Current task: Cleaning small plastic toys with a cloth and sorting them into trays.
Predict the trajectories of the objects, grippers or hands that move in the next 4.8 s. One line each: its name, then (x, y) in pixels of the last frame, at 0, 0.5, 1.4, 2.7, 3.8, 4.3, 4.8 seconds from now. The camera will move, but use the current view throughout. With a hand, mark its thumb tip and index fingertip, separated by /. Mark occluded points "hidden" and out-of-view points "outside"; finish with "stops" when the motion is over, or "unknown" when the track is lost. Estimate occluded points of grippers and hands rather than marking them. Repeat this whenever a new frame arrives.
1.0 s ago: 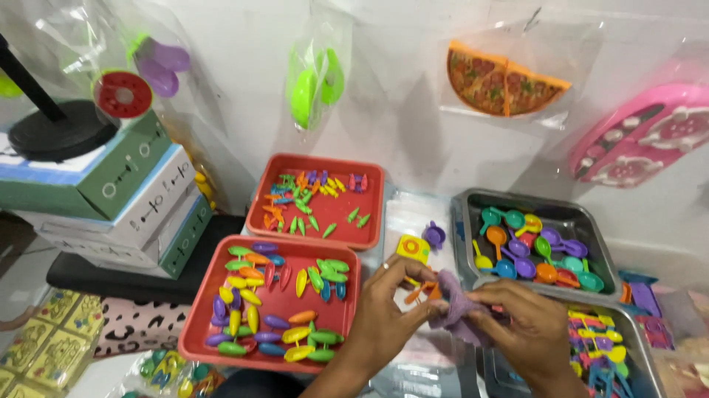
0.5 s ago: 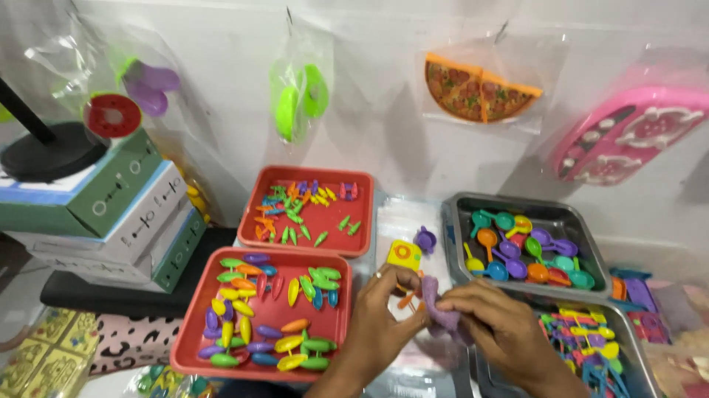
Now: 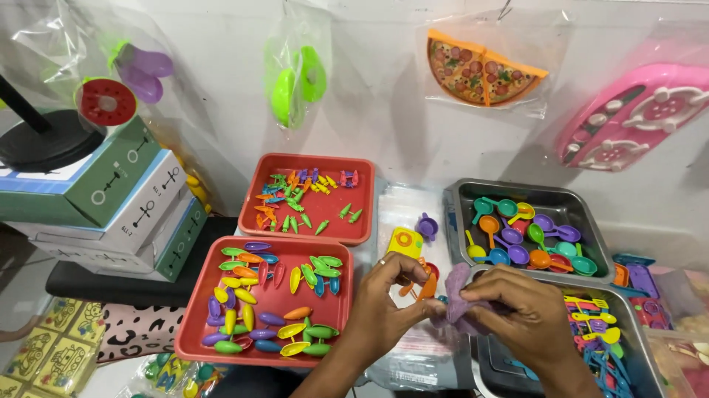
purple cloth: (463, 301) (460, 270) (441, 301) (493, 257) (466, 301) (428, 297) (414, 310)
small blue plastic toy: (441, 300) (437, 270) (437, 287) (413, 272) hidden hidden hidden
left hand: (445, 310)/(424, 285) (426, 287)/(426, 275) (421, 296)/(414, 275) (411, 282)/(402, 277) (448, 315)/(469, 287) (418, 292)/(417, 275) (402, 289)/(422, 274)
right hand: (466, 312)/(463, 297) (480, 270)/(475, 252) (453, 313)/(444, 289) (605, 239)/(501, 221) (481, 312)/(489, 273) (447, 317)/(448, 266) (440, 319)/(431, 302)

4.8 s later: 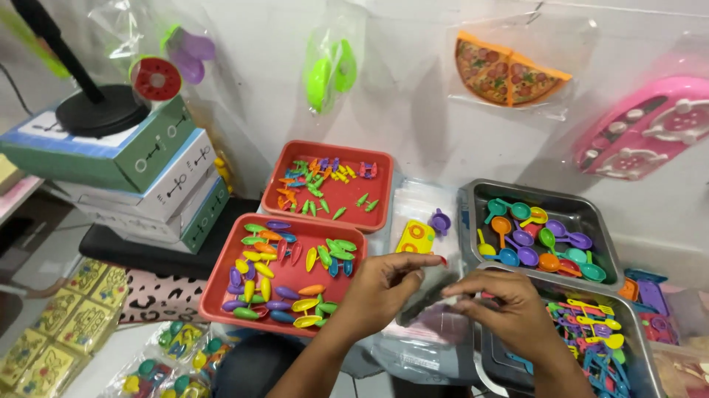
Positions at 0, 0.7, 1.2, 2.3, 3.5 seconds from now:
purple cloth: (430, 300) (453, 295) (454, 315) (503, 254) (490, 266)
yellow two-piece plastic toy: (257, 290) (257, 290) (257, 290) hidden (447, 247)
left hand: (420, 278)/(440, 265) (441, 307)/(436, 243) (439, 321)/(429, 317) (270, 290)/(252, 266) (454, 253)/(457, 248)
right hand: (455, 310)/(447, 293) (470, 283)/(468, 273) (476, 309)/(465, 286) (513, 243)/(516, 232) (488, 271)/(500, 256)

